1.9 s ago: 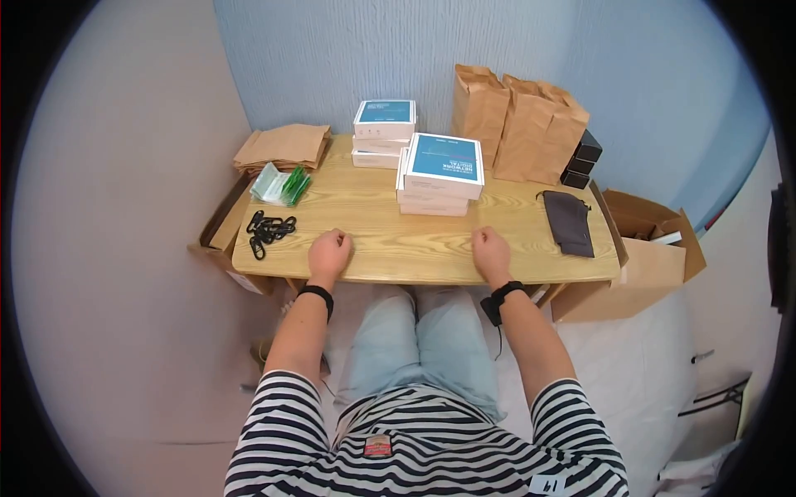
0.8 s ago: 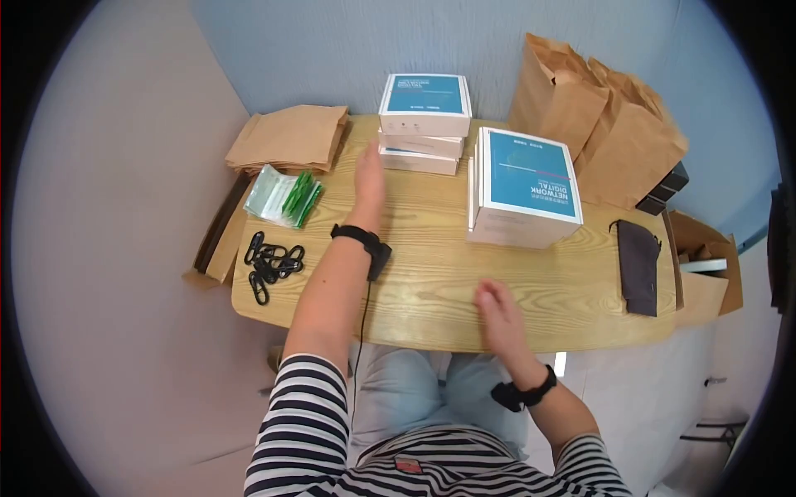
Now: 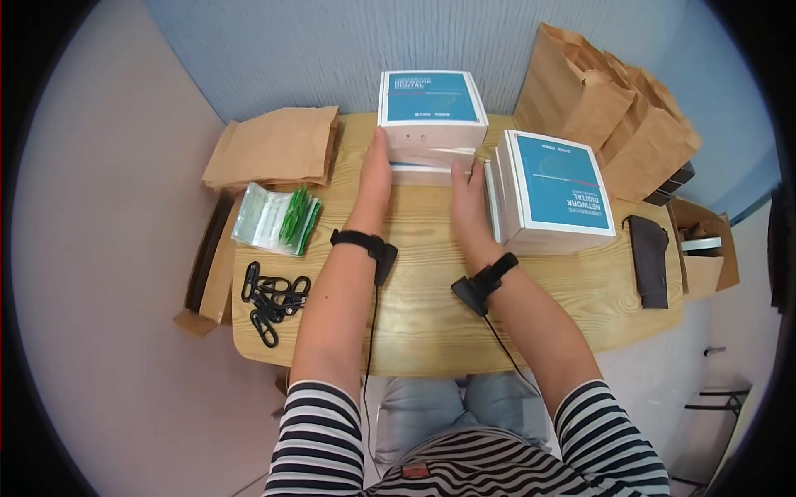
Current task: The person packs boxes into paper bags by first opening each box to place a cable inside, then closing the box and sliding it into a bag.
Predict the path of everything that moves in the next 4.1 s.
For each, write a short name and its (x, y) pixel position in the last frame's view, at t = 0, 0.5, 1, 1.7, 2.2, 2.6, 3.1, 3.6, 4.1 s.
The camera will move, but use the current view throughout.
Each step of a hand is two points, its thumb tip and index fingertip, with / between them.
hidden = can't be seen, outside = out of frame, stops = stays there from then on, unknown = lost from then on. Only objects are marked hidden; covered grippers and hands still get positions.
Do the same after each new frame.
white and blue box: (432, 107) (404, 144) (379, 188) (504, 360) (500, 359) (508, 336) (523, 361) (512, 351) (488, 332)
white and blue box: (429, 157) (419, 181) stops
white and blue box: (420, 176) (418, 243) stops
left hand: (374, 130)/(386, 136) (336, 161)/(335, 164) (317, 216)/(326, 212) (412, 368)/(405, 345) (421, 383)/(420, 360) (456, 377)/(459, 375) (500, 387)/(500, 387) (494, 383)/(489, 380) (438, 278)/(424, 273)
right hand: (457, 162)/(470, 152) (457, 250)/(467, 230) (521, 310)/(508, 289) (549, 358)/(546, 330) (555, 319)/(541, 318) (551, 321)/(554, 290) (528, 364)/(546, 326) (531, 349)/(539, 324) (520, 365)/(526, 348)

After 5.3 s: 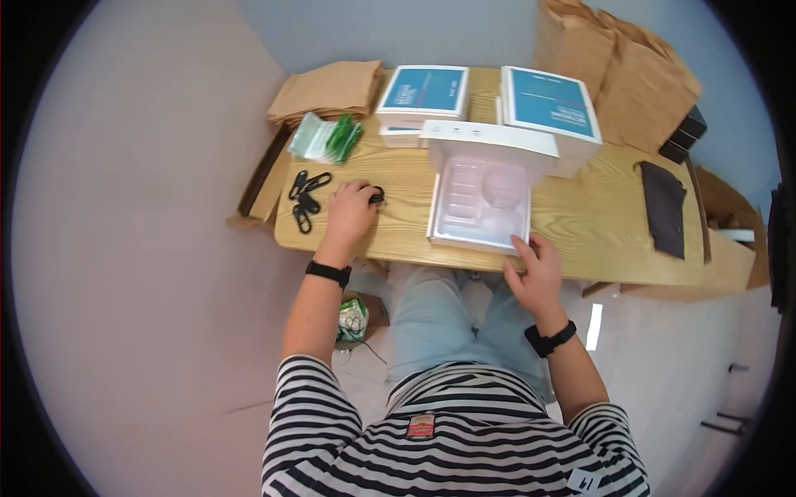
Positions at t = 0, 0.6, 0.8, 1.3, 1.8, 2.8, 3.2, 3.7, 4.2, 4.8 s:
white and blue box: (483, 193) (486, 192) (487, 187) (490, 194) (491, 195) (488, 216) (492, 218) (494, 221) (503, 216) (499, 197)
coiled black cable: hidden (480, 227) (504, 223) (498, 228) (498, 228) hidden hidden hidden hidden hidden
left hand: (372, 205)/(374, 192) (474, 231)/(477, 216) (499, 233)/(501, 218) (399, 167)/(398, 137) (390, 153)/(418, 140) (428, 242)/(425, 219) (429, 253)/(427, 233) (436, 273)/(427, 237) (452, 260)/(413, 204) (465, 217)/(428, 154)
right hand: (509, 264)/(516, 237) (512, 264)/(517, 238) (513, 264)/(520, 240) (519, 260)/(533, 229) (564, 186)/(542, 166) (532, 255)/(537, 232) (525, 274)/(538, 246) (516, 288)/(541, 245) (546, 279)/(570, 234) (558, 202)/(558, 172)

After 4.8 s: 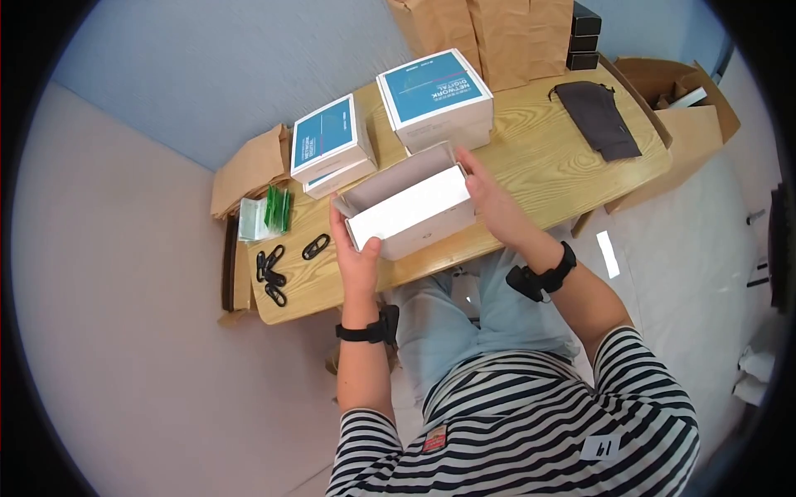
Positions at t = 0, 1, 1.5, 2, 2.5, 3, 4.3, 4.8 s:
left hand: (378, 239)/(335, 196) (352, 216)/(340, 189) (350, 219)/(347, 196) (354, 217)/(345, 191) (341, 211)/(344, 189) (359, 227)/(340, 194) (348, 221)/(342, 192) (340, 214)/(342, 190)
right hand: (462, 179)/(456, 150) (456, 163)/(448, 141) (459, 167)/(445, 143) (463, 171)/(451, 147) stops

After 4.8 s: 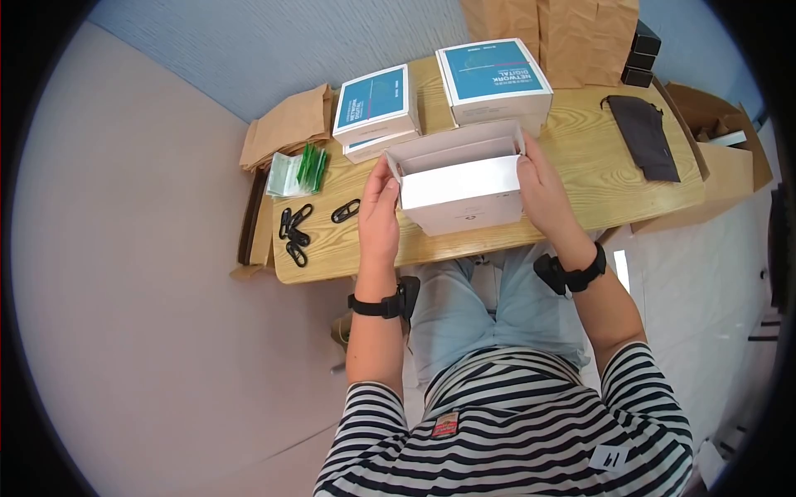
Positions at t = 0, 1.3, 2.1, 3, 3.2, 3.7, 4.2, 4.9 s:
white and blue box: (459, 181) (459, 182) (462, 189) (466, 201) (466, 206) (469, 225) (476, 219) (469, 181)
left hand: (387, 178)/(390, 156) (380, 186)/(388, 158) (382, 197)/(394, 162) (395, 205)/(402, 175) (412, 217)/(409, 186) (508, 291)/(486, 264) (432, 255)/(419, 233) (431, 231)/(418, 210)
right hand: (524, 159)/(510, 129) (528, 158)/(512, 132) (526, 159)/(509, 138) (512, 210)/(515, 182) (519, 210)/(515, 186) (526, 222)/(532, 194) (523, 212)/(530, 174) (519, 213)/(519, 186)

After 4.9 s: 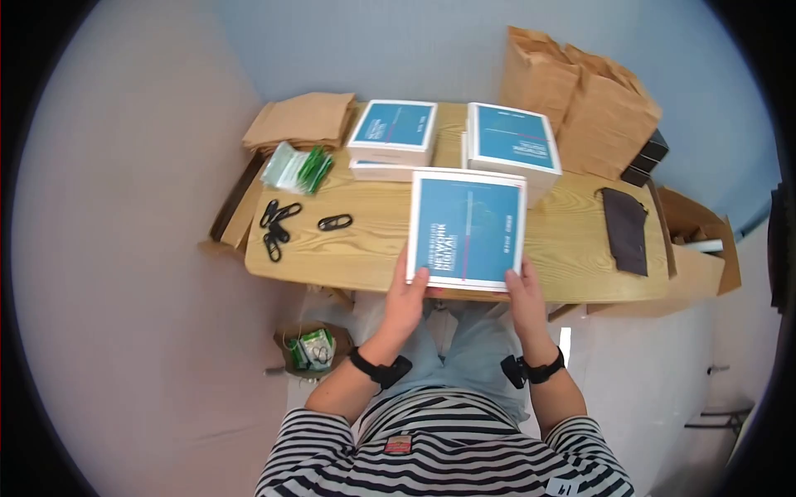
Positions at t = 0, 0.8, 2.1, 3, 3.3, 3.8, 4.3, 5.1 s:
white and blue box: (466, 231) (452, 227) (516, 125) stops
coiled black cable: (335, 222) (335, 222) (335, 222) (341, 221) (364, 228) (451, 267) (501, 243) (501, 243)
left hand: (419, 266)/(410, 243) (387, 270)/(387, 245) (409, 239)/(405, 235) (341, 235)/(332, 219) (362, 245)/(360, 235) (447, 277)/(447, 262) (345, 148)/(349, 153) (353, 138)/(354, 153)
right hand: (503, 271)/(508, 247) (510, 262)/(513, 236) (547, 168)/(561, 161) (511, 262)/(515, 263) (511, 265)/(517, 263) (464, 274)/(466, 266) (507, 255)/(511, 257) (507, 255)/(513, 256)

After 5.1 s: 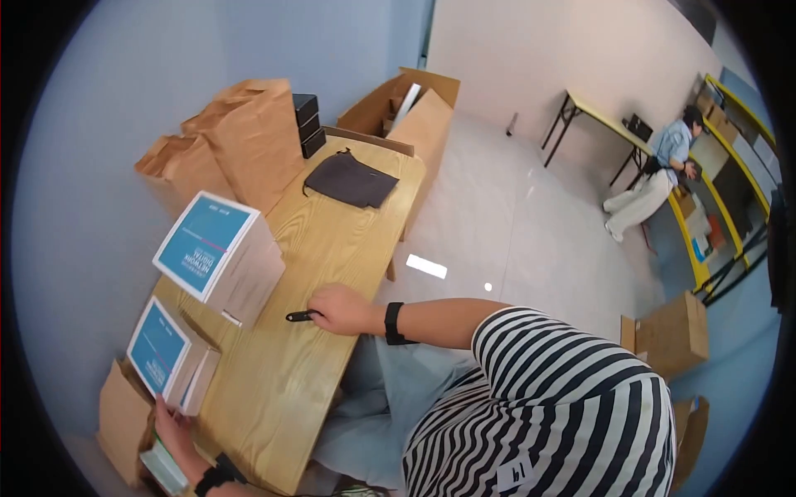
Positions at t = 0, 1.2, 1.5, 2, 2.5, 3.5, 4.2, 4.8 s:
white and blue box: (165, 350) (201, 377) (283, 396) (302, 387) (301, 386) (300, 378) (296, 384) (293, 384)
coiled black cable: (302, 316) (308, 311) (308, 302) (350, 342) (339, 346) (318, 335) (315, 336) (322, 351)
left hand: (154, 395)/(169, 401) (209, 429)/(203, 427) (299, 448)/(288, 449) (324, 409)/(278, 419) (340, 404)/(285, 408) (348, 400)/(284, 408) (327, 410)/(279, 415) (324, 416)/(272, 417)
right hand: (315, 317)/(319, 312) (315, 311)/(317, 308) (315, 303)/(320, 304) (356, 336)/(347, 344) (346, 340)/(341, 349) (327, 323)/(313, 334) (319, 331)/(299, 341) (330, 345)/(317, 351)

